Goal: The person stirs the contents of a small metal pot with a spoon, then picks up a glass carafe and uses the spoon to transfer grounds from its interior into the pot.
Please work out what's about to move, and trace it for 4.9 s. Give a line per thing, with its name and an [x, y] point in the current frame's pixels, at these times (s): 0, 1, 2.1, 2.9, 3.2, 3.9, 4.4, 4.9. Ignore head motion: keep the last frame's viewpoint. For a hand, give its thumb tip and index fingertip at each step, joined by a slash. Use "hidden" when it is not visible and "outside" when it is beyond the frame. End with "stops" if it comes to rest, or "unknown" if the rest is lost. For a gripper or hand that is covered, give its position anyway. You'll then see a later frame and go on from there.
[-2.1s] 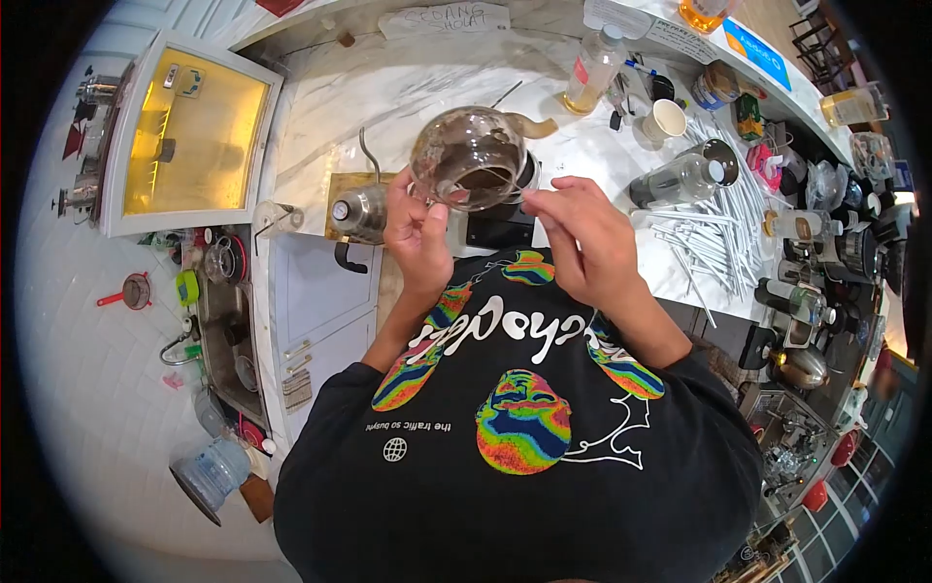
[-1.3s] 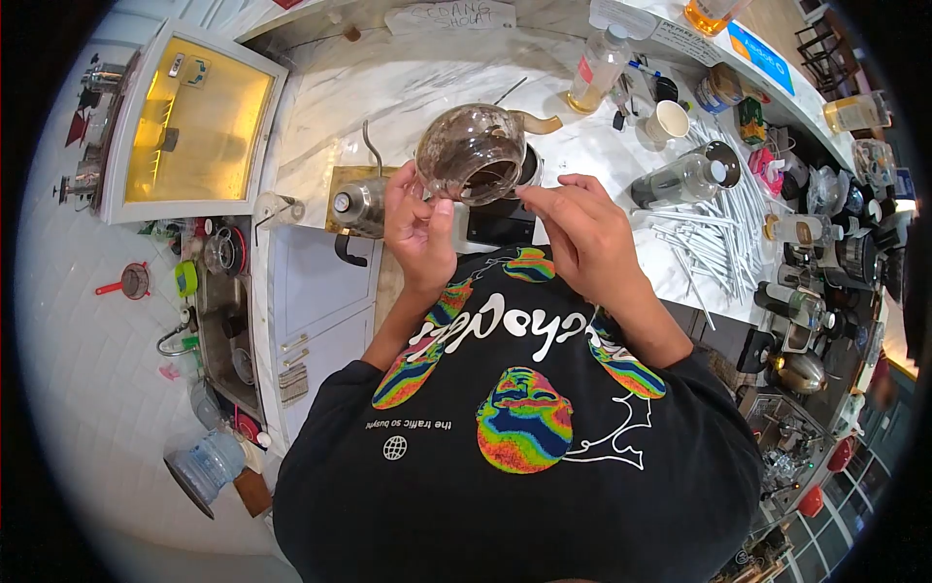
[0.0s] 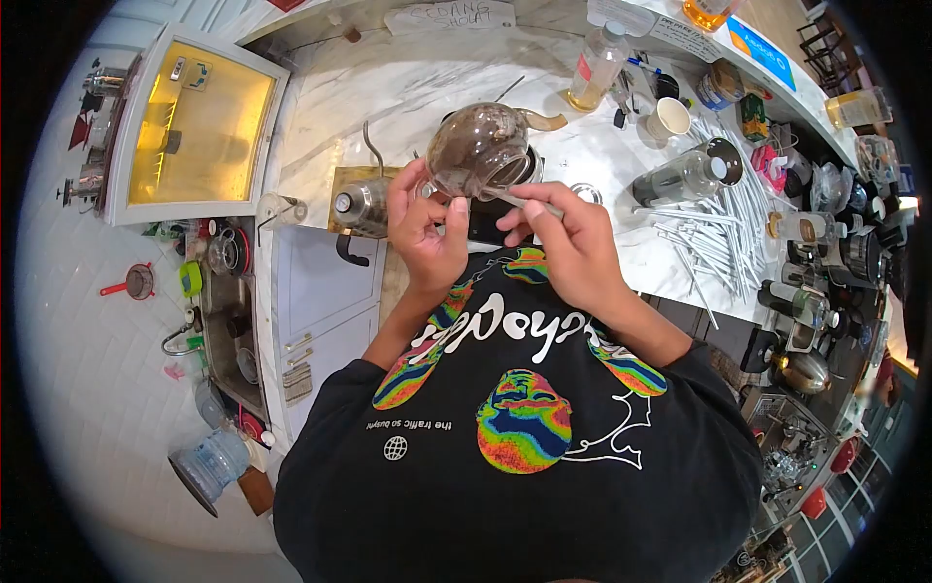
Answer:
round glass carafe with spout: [478, 150] [424, 134] [409, 135] [396, 133] [411, 144] [463, 134] [432, 111] [426, 122]
metal spoon: [507, 197] [572, 154] [401, 170] [395, 180] [389, 199] [484, 196] [537, 180] [520, 170]
left hand: [459, 197]/[451, 212] [402, 173]/[417, 187] [369, 174]/[369, 189] [362, 175]/[357, 190] [374, 185]/[368, 195] [425, 165]/[421, 181] [401, 142]/[405, 163] [393, 150]/[391, 169]
right hand: [524, 212]/[511, 197] [605, 167]/[585, 154] [440, 213]/[406, 184] [425, 234]/[397, 195] [409, 246]/[405, 210] [514, 225]/[504, 199] [550, 213]/[550, 192] [542, 222]/[541, 187]

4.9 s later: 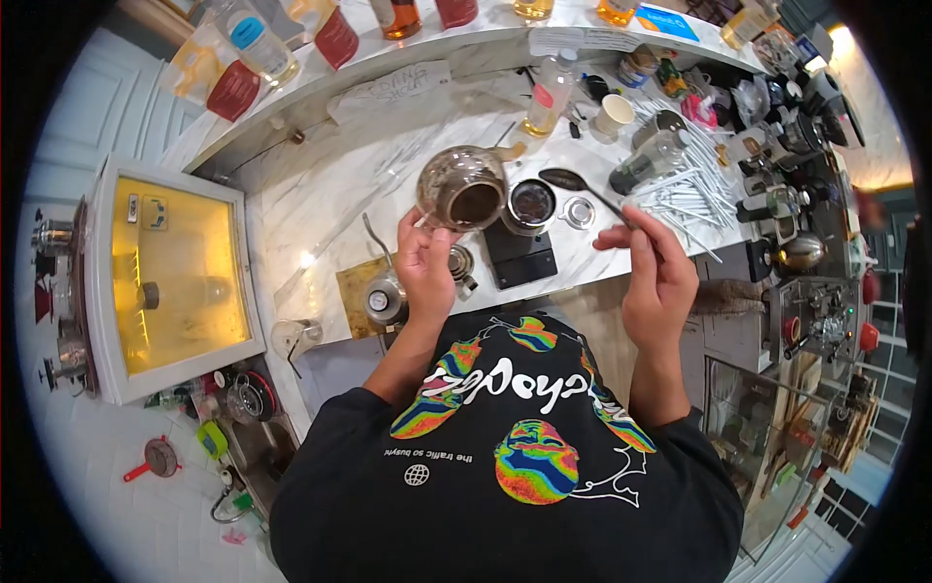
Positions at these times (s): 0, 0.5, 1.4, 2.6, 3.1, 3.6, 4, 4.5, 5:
round glass carafe with spout: [462, 188] [450, 181] [473, 182] [505, 156] [503, 156] [481, 163] [478, 162] [475, 166] [480, 170]
metal spoon: [600, 198] [476, 220] [485, 220] [532, 215] [534, 214] [527, 211] [515, 205] [508, 206] [497, 212]
left hand: [440, 225]/[441, 245] [424, 226]/[424, 246] [432, 224]/[411, 243] [455, 206]/[424, 221] [458, 210]/[432, 225] [442, 211]/[419, 226] [440, 211]/[418, 225] [440, 212]/[420, 229] [446, 216]/[425, 233]
right hand: [636, 231]/[622, 206] [511, 255]/[497, 224] [522, 246]/[494, 231] [576, 283]/[551, 236] [583, 271]/[560, 232] [575, 262]/[544, 226] [568, 251]/[534, 219] [556, 238]/[526, 210] [545, 245]/[516, 216]

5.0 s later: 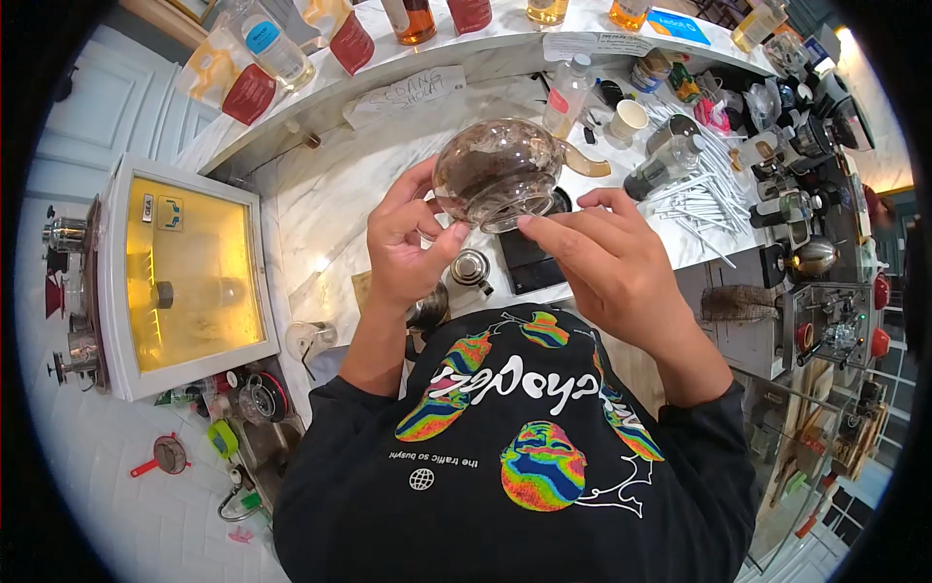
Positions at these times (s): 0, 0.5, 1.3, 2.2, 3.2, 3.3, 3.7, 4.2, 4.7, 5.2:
round glass carafe with spout: [497, 175] [492, 181] [486, 181] [516, 187] [475, 187] [464, 188] [467, 190] [460, 208] [459, 217] [470, 217]
metal spoon: [514, 216] [509, 223] [524, 217] [540, 225] [599, 178] [592, 184] [599, 173] [580, 218] [577, 208] [599, 191]
left hand: [463, 220]/[442, 237] [459, 228]/[438, 245] [456, 230]/[437, 248] [493, 230]/[474, 247] [466, 223]/[478, 238] [454, 227]/[467, 240] [458, 230]/[472, 241] [453, 249]/[466, 259] [455, 259]/[468, 268] [463, 259]/[476, 267]
right hand: [562, 249]/[533, 220] [560, 256]/[529, 227] [565, 249]/[545, 220] [587, 221]/[557, 218] [634, 172]/[614, 169] [618, 186]/[603, 179] [623, 190]/[615, 174] [601, 222]/[590, 214] [599, 213]/[587, 205] [620, 200]/[609, 189]

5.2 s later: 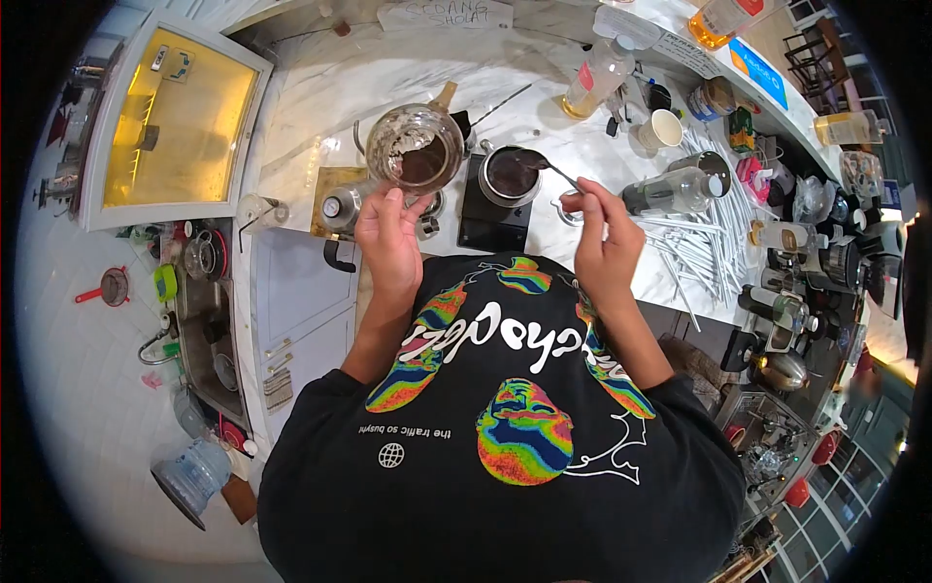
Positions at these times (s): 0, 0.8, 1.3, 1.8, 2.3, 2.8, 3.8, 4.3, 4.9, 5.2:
round glass carafe with spout: [415, 149] [458, 166] [458, 162] [466, 158] [460, 160] [464, 145] [439, 131] [439, 136] [468, 157] [473, 160]
metal spoon: [565, 176] [487, 206] [496, 199] [498, 198] [498, 202] [491, 200] [571, 172] [567, 163] [494, 200] [495, 194]
left hand: [391, 187]/[399, 200] [426, 212]/[421, 230] [425, 209]/[418, 224] [435, 205]/[420, 224] [431, 207]/[415, 227] [447, 201]/[430, 223] [421, 169]/[426, 188] [422, 178]/[419, 199] [436, 204]/[429, 223] [440, 208]/[432, 227]
right hand: [585, 197]/[577, 180] [510, 243]/[501, 217] [526, 241]/[513, 213] [532, 241]/[514, 210] [529, 233]/[514, 213] [521, 231]/[512, 205] [598, 189]/[584, 172] [585, 204]/[578, 176] [523, 235]/[515, 212] [516, 234]/[510, 204]

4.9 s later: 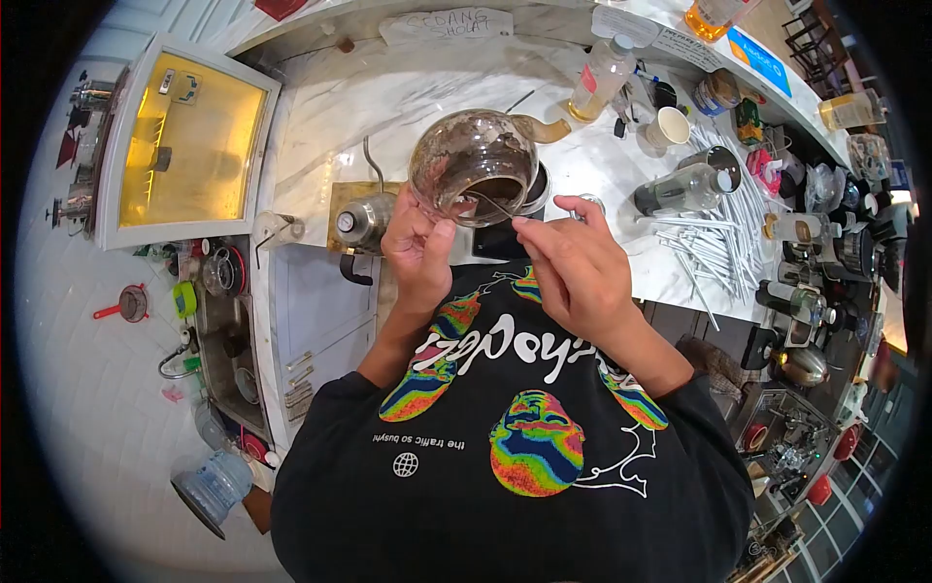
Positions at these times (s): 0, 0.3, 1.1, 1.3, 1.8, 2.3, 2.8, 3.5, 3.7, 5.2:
round glass carafe with spout: [473, 168] [478, 170] [478, 171] [475, 169] [475, 166] [467, 167] [463, 169] [474, 163] [479, 147] [475, 154]
metal spoon: [499, 208] [500, 202] [491, 208] [501, 210] [506, 205] [498, 206] [491, 209] [498, 202] [517, 179] [508, 198]
left hand: [444, 215]/[438, 234] [448, 219]/[442, 238] [448, 221]/[437, 237] [446, 218]/[435, 235] [444, 216]/[432, 232] [440, 217]/[431, 233] [437, 217]/[425, 232] [447, 209]/[435, 227] [454, 189]/[439, 213] [446, 202]/[434, 221]
right hand: [530, 242]/[519, 220] [523, 241]/[514, 212] [521, 247]/[508, 224] [529, 246]/[516, 224] [534, 242]/[524, 219] [527, 239]/[515, 216] [525, 234]/[508, 219] [535, 205]/[513, 192] [556, 178]/[531, 170] [536, 227]/[528, 206]

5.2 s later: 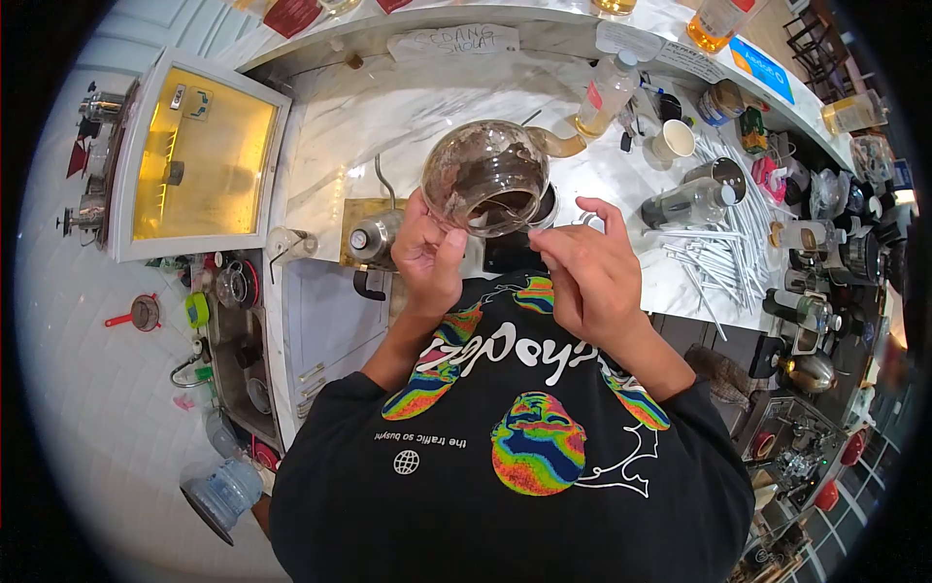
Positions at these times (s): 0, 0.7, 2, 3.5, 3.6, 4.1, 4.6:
round glass carafe with spout: [485, 178] [477, 175] [446, 165] [465, 147] [464, 147] [462, 151] [461, 167]
metal spoon: [517, 223] [515, 229] [469, 223] [592, 212] [589, 211] [559, 211] [485, 231]
left hand: [458, 225]/[446, 243] [443, 229]/[437, 242] [416, 221]/[412, 234] [435, 173]/[435, 196] [434, 173]/[433, 196] [433, 177]/[431, 201] [421, 206]/[413, 222]
right hand: [544, 250]/[536, 232] [543, 260]/[535, 243] [509, 265]/[482, 238] [620, 234]/[610, 216] [615, 232]/[606, 215] [583, 238]/[585, 220] [517, 281]/[499, 266]

